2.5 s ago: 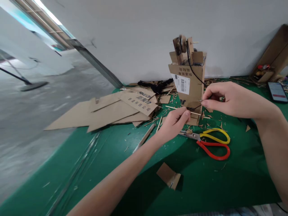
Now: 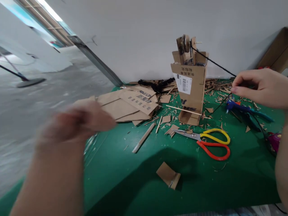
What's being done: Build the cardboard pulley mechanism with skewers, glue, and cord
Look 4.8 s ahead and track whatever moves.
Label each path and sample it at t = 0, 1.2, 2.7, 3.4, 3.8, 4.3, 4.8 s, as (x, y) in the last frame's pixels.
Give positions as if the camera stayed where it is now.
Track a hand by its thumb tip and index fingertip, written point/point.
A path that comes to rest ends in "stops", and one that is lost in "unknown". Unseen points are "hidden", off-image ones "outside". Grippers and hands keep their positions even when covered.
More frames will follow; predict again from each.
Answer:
black cord: (227, 71) (209, 83) (209, 82) (205, 82) (204, 84) (205, 83) (206, 86)
short metal pin: hidden (218, 95) (222, 84) (213, 89) (215, 84) (214, 82) (220, 78)
right hand: (230, 91)/(234, 95) (210, 108)/(202, 100) (210, 90)/(209, 92) (203, 96)/(203, 99) (204, 92)/(205, 97) (204, 90)/(206, 96) (209, 86)/(211, 92)

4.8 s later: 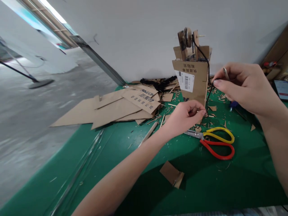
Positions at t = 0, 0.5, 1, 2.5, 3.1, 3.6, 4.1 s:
black cord: (210, 83) (212, 83) (220, 79) (248, 51) (249, 44) (249, 46) (244, 54)
short metal pin: (226, 74) (232, 69) (256, 52) hidden hidden hidden (270, 45)
left hand: (204, 112)/(204, 115) (203, 113)/(201, 116) (195, 121)/(195, 122) (191, 96)/(192, 104) (176, 92)/(178, 98) (168, 89)/(166, 92) (165, 84)/(160, 90)
right hand: (213, 82)/(216, 89) (218, 78)/(220, 85) (232, 67)/(232, 71) unknown

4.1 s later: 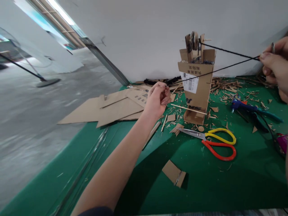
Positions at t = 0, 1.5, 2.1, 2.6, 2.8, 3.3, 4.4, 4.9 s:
black cord: (248, 57) (213, 76) (213, 77) (213, 76) (213, 76) (213, 76) (212, 81) (212, 76)
short metal pin: (273, 48) (213, 94) (216, 95) (214, 97) (215, 95) (215, 97) hidden hidden
left hand: (169, 85)/(164, 90) (193, 101)/(189, 105) (184, 96)/(179, 99) (183, 86)/(168, 94) (183, 90)/(178, 87) (203, 105)/(197, 110) (165, 100)/(162, 103) (132, 98)/(129, 102)
right hand: (257, 58)/(257, 58) (203, 96)/(205, 102) (205, 97)/(208, 101) (206, 98)/(206, 102) (207, 97)/(208, 101) (208, 98)/(209, 102) (229, 83)/(226, 84) unknown

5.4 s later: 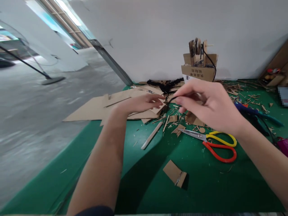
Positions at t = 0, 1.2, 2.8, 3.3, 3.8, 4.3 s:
black cord: (215, 75) (212, 83) (211, 89) stops
short metal pin: hidden (205, 101) hidden hidden (286, 81) hidden
left hand: (162, 104)/(163, 98) (155, 95)/(170, 91) (152, 78)/(153, 73) (163, 86)/(165, 82) (173, 100)/(173, 97) (186, 128)/(182, 129)
right hand: (178, 100)/(173, 104) (190, 102)/(190, 107) unknown

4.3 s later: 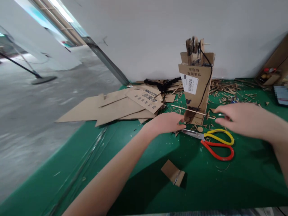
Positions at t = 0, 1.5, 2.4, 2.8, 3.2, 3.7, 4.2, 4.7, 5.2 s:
small cardboard disc: (200, 129) (200, 129) (200, 129) (200, 129) (196, 120) (190, 104) (193, 102) stops
short metal pin: hidden hidden hidden hidden hidden (232, 112) (197, 103) (193, 102) hidden
left hand: (184, 127)/(180, 128) (188, 136)/(191, 135) (185, 137)/(183, 136) (190, 125)/(190, 128) (200, 130)/(197, 131) (193, 107)/(190, 103) (196, 102)/(195, 99) (194, 102)/(196, 99) (192, 106)/(193, 101)
right hand: (219, 119)/(218, 115) (226, 119)/(221, 118) (225, 119)/(219, 118) (224, 118)/(219, 114) (220, 120)/(220, 120) (234, 110)/(231, 108) (207, 107)/(202, 106) (203, 110)/(197, 105) (202, 109)/(199, 112)

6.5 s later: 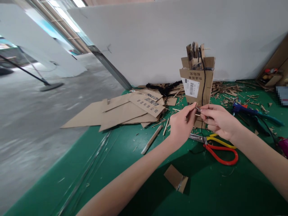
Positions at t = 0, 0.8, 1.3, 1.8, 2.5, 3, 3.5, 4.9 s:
small cardboard disc: (196, 106) (197, 108) (198, 109) (197, 109) (193, 110) (175, 100) (174, 109) hidden
short metal pin: (198, 110) (199, 111) (200, 112) (199, 109) (214, 111) (222, 112) hidden hidden
long wooden skewer: (200, 116) (200, 116) (200, 116) (200, 116) (200, 116) (200, 116) (200, 116) (222, 115)
left hand: (194, 110)/(197, 104) (195, 111)/(199, 107) (195, 113)/(199, 108) (200, 113)/(200, 98) (196, 115)/(198, 109) (178, 106)/(176, 93) (175, 116)/(177, 106) (221, 164)/(222, 150)

